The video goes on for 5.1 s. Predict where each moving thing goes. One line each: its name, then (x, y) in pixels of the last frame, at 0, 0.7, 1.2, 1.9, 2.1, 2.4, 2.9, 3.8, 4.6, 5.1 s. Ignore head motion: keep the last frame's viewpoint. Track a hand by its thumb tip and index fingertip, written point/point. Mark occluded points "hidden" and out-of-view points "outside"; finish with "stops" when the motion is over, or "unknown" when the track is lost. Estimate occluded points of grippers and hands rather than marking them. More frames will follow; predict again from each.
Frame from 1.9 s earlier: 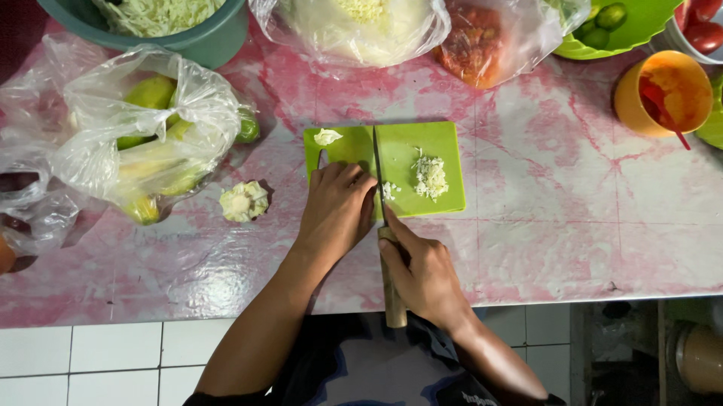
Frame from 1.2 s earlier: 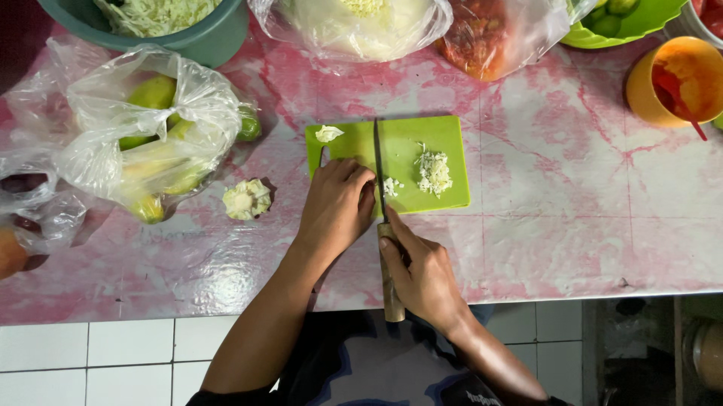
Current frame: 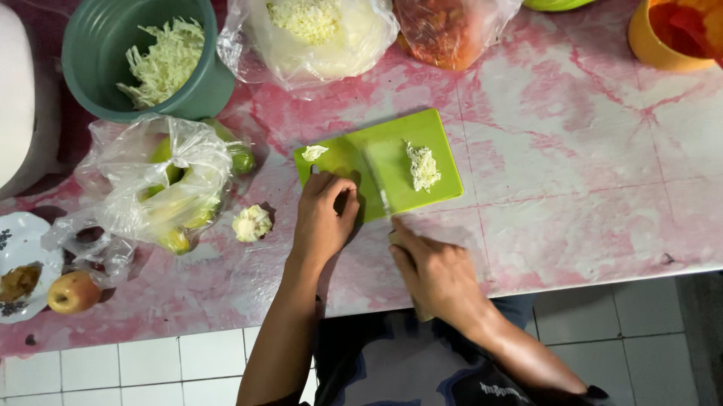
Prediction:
knife with wooden handle: (393, 226) (404, 217) (408, 211) (394, 216) (398, 212) (385, 226) (373, 229) (361, 223) (377, 244) (389, 237)
green cutting board: (380, 167) (380, 167) (380, 180) (371, 188) stops
small piece of cabbage: (314, 152) (314, 152) (326, 147) (354, 191) (352, 190) (359, 194) (358, 189) (361, 182) (346, 176) (369, 198)
left hand: (354, 195)/(350, 190) (331, 185)/(331, 160) (323, 157)/(321, 139) (346, 196)/(343, 189) (339, 194)/(345, 182) (347, 199)/(344, 191) (353, 203)/(352, 194) (351, 203)/(347, 195) (340, 185)/(339, 176) (361, 205)/(361, 198)
right hand: (396, 252)/(395, 221) (410, 242)/(409, 207) (405, 242)/(413, 204) (400, 247)/(402, 211) (403, 239)/(404, 206) (390, 258)/(390, 210) (375, 260)/(380, 213) (362, 253)/(362, 208) (378, 276)/(379, 224) (388, 268)/(390, 219)

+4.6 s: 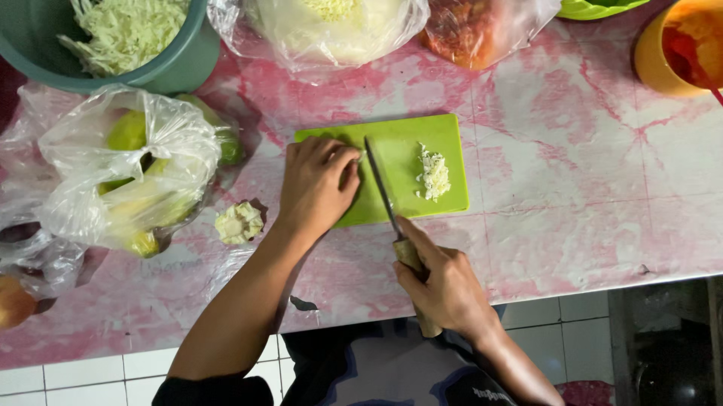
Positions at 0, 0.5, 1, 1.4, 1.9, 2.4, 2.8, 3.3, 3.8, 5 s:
knife with wooden handle: (399, 235) (411, 227) (399, 222) (400, 227) (397, 222) (392, 224) (391, 222) (388, 239) (387, 226) (381, 219)
small piece of cabbage: (360, 157) (386, 182) (383, 183) (380, 184) (382, 183) (380, 182) (380, 186) (377, 185) (381, 183) (379, 179)
left hand: (355, 167)/(355, 157) (378, 191)/(380, 183) (376, 191)/(379, 183) (376, 190)/(378, 179) (372, 195)/(376, 184) (371, 195)/(376, 185) (367, 195)/(376, 182) (372, 190)/(374, 179) (374, 190)/(375, 182) (367, 195)/(371, 181)
right hand: (400, 268)/(402, 213) (410, 260)/(414, 208) (396, 252)/(399, 199) (397, 253)/(400, 202) (391, 249)/(398, 198) (385, 250)/(393, 197) (388, 246)/(395, 196) (380, 265)/(389, 211) (381, 252)/(389, 202) (374, 245)/(384, 191)

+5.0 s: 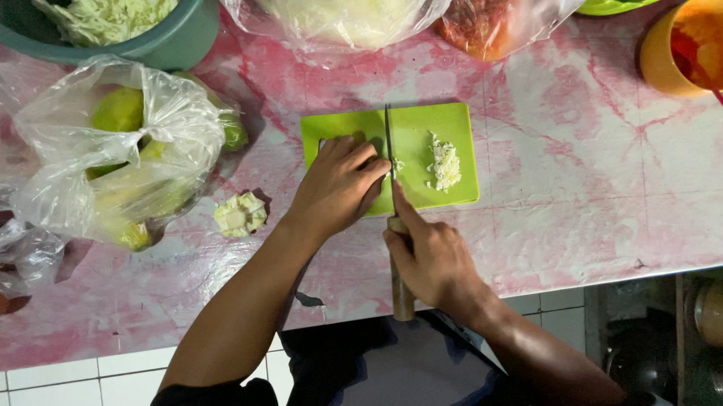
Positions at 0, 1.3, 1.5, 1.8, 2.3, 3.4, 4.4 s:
knife with wooden handle: (395, 210) (392, 228) (397, 221) (399, 220) (394, 231) (391, 229) (394, 216)
right hand: (389, 237)/(399, 181) (385, 252)/(393, 193) (394, 248)/(403, 193) (399, 247)/(404, 193) (388, 252)/(396, 197) (387, 252)/(394, 201) (396, 242)/(402, 195)

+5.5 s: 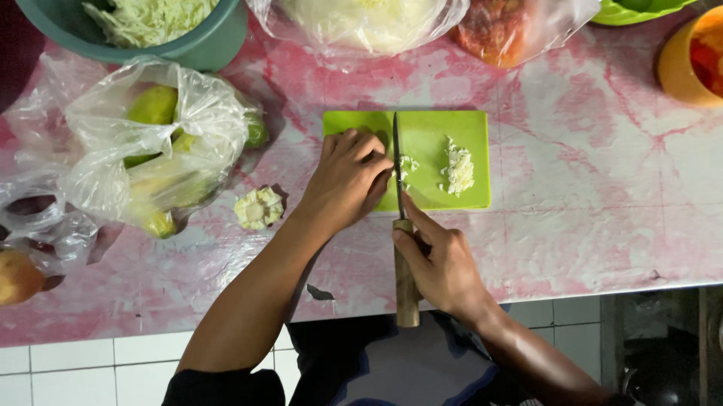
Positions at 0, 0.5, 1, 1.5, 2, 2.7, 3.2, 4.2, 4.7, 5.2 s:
knife with wooden handle: (402, 217) (397, 229) (392, 227) (401, 220) (441, 229) (420, 231) (414, 222) (414, 231) (412, 220) (417, 230)
left hand: (385, 181)/(388, 171) (382, 183)/(387, 171) (382, 181)/(384, 172) (370, 166)/(367, 160) (372, 165)/(375, 152) (392, 186)/(400, 178) (391, 187)/(400, 176) (391, 188)/(398, 178) (389, 187)/(396, 180) (388, 187)/(401, 177)
right hand: (402, 241)/(409, 198) (395, 251)/(404, 206) (388, 250)/(397, 203) (402, 246)/(406, 201) (439, 256)/(448, 212) (422, 256)/(424, 211) (412, 246)/(413, 201) (410, 254)/(414, 208) (413, 244)/(414, 199) (417, 252)/(421, 209)

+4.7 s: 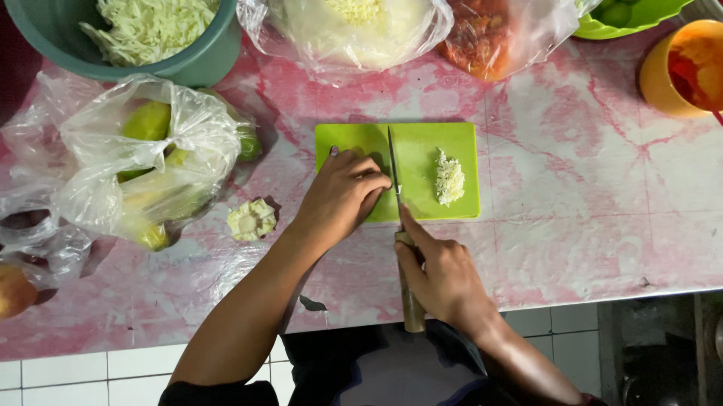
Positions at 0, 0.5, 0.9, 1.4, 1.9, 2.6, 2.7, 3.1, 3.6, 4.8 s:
knife with wooden handle: (401, 226) (406, 235) (405, 238) (405, 236) (398, 231) (397, 237) (398, 227) (398, 224) (399, 238) (387, 238)
right hand: (402, 250)/(404, 205) (406, 257)/(410, 215) (406, 257)/(409, 216) (406, 256)/(410, 213) (396, 252)/(399, 207) (394, 260)/(400, 213) (397, 248)/(402, 205) (398, 245)/(405, 207) (403, 263)/(408, 221) (384, 262)/(392, 215)

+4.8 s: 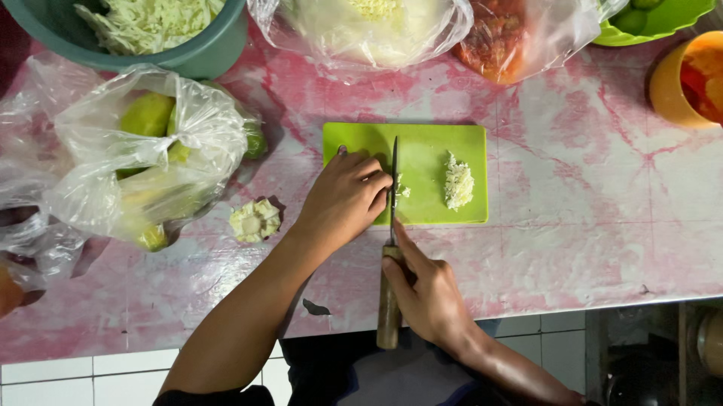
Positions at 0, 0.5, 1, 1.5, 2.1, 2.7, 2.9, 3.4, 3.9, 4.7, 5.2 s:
knife with wooden handle: (392, 240) (399, 237) (443, 244) (474, 246) outside outside (438, 9) outside outside outside outside
green cutting board: (404, 173) (404, 173) (383, 167) (404, 181) outside outside outside outside outside outside outside
pile of finely chopped cabbage: (458, 184) (458, 184) (458, 184) (478, 184) outside outside hidden hidden hidden hidden hidden
left hand: (385, 193)/(385, 187) (353, 166)/(349, 155) (322, 157)/(302, 151) (356, 198)/(361, 195) outside outside outside outside outside outside outside
right hand: (389, 265)/(398, 217) (397, 265)/(403, 221) (439, 274)/(450, 231) (471, 278)/(481, 227) (684, 82)/outside (477, 5)/(461, 26) (474, 46)/(455, 48) outside outside (571, 0)/outside outside

